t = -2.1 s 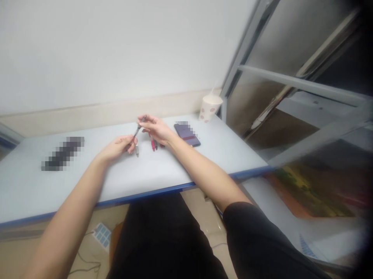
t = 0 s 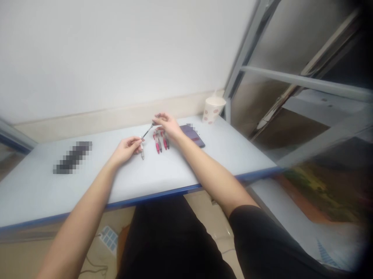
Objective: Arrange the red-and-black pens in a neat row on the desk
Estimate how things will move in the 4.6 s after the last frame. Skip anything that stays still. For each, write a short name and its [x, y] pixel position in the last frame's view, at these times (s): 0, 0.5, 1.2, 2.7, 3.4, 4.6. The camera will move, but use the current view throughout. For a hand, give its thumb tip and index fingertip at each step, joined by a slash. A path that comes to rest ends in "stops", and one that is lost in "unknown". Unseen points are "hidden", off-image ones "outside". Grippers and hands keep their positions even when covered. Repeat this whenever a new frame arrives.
dark gray pen: [147, 132] [144, 139] [143, 141] [145, 138] [138, 128] [138, 135]
left hand: [144, 141]/[144, 142] [144, 144]/[143, 143] [142, 144]/[145, 141] [141, 142]/[143, 139] [127, 130]/[127, 132] [124, 130]/[124, 131]
right hand: [153, 118]/[155, 116] [144, 139]/[147, 135] [142, 140]/[148, 143] [145, 131]/[146, 133] [147, 128]/[149, 125] [136, 138]/[141, 142]

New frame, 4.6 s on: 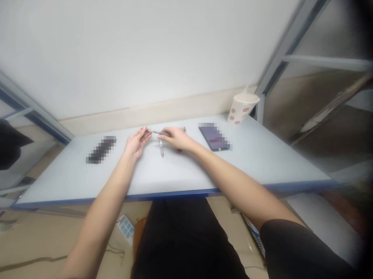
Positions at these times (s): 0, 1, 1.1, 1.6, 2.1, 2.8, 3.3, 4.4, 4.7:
dark gray pen: [159, 133] [167, 146] [166, 147] [173, 137] [174, 135] [171, 139] stops
white pen with gray grip: [161, 147] [161, 147] [161, 147] [161, 147] [161, 143] [154, 137] [157, 139] [157, 140] [154, 143]
left hand: [147, 128]/[146, 129] [162, 135]/[160, 132] [164, 137]/[161, 131] [164, 140]/[162, 135] [161, 148]/[161, 135] [162, 141]/[149, 125] [164, 141]/[154, 129] [163, 145]/[150, 125] [161, 139]/[153, 128]
right hand: [158, 136]/[162, 140] [161, 139]/[160, 135] [161, 140]/[159, 134] [173, 133]/[171, 124] [175, 129]/[174, 121] [170, 134]/[168, 126] [171, 133]/[169, 125] stops

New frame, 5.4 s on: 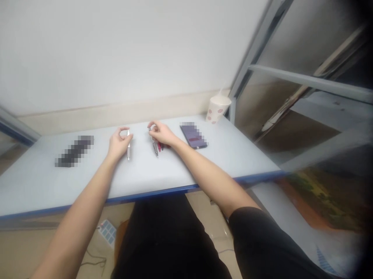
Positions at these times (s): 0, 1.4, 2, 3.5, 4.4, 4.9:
white pen with gray grip: [128, 145] [136, 144] [127, 134] [137, 135] [141, 135] [144, 133]
left hand: [133, 137]/[130, 130] [134, 135]/[131, 130] [126, 124]/[120, 129] [135, 132]/[132, 142] [138, 134]/[137, 145] [142, 138]/[141, 139]
right hand: [151, 134]/[149, 129] [153, 132]/[151, 129] [133, 139]/[148, 144] [145, 136]/[149, 134] [151, 130]/[155, 127] [150, 121]/[152, 116]

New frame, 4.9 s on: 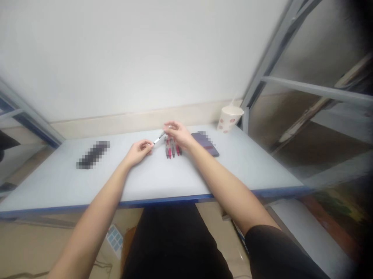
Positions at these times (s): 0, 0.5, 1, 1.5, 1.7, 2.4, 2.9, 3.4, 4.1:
white pen with gray grip: [157, 140] [155, 139] [155, 139] [153, 137] [155, 138] [153, 139] [151, 141] [149, 141] [148, 140]
left hand: [155, 145]/[153, 146] [152, 144]/[151, 145] [152, 144]/[151, 146] [150, 139]/[151, 143] [153, 140]/[152, 145] [151, 140]/[150, 142] [151, 141]/[147, 140] [147, 139]/[143, 140] [146, 138]/[143, 139]
right hand: [164, 130]/[165, 125] [170, 121]/[172, 118] [169, 121]/[172, 119] [163, 127]/[164, 127] [162, 127]/[164, 129] [160, 132]/[165, 138] [157, 138]/[159, 139] [154, 142]/[156, 140] [156, 141]/[160, 142]

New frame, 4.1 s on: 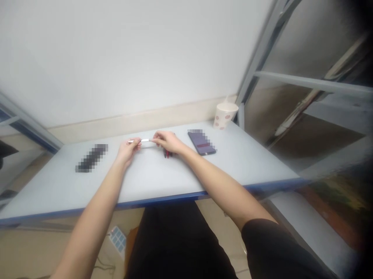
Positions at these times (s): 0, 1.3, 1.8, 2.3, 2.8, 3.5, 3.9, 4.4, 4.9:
white pen with gray grip: [144, 140] [154, 146] [156, 140] [158, 143] stops
left hand: [143, 139]/[140, 140] [150, 143]/[146, 137] [154, 144]/[153, 144] [154, 146]/[153, 148] [155, 149]/[154, 151] [155, 150]/[155, 151] [157, 151]/[156, 156] [161, 151]/[157, 158] [160, 154]/[155, 160]
right hand: [152, 141]/[156, 142] [154, 147]/[148, 134] [157, 140]/[155, 124] [159, 142]/[157, 130] [159, 142]/[157, 130] [160, 140]/[157, 131] [160, 139]/[157, 132] [157, 137]/[155, 129] [154, 140]/[154, 131]

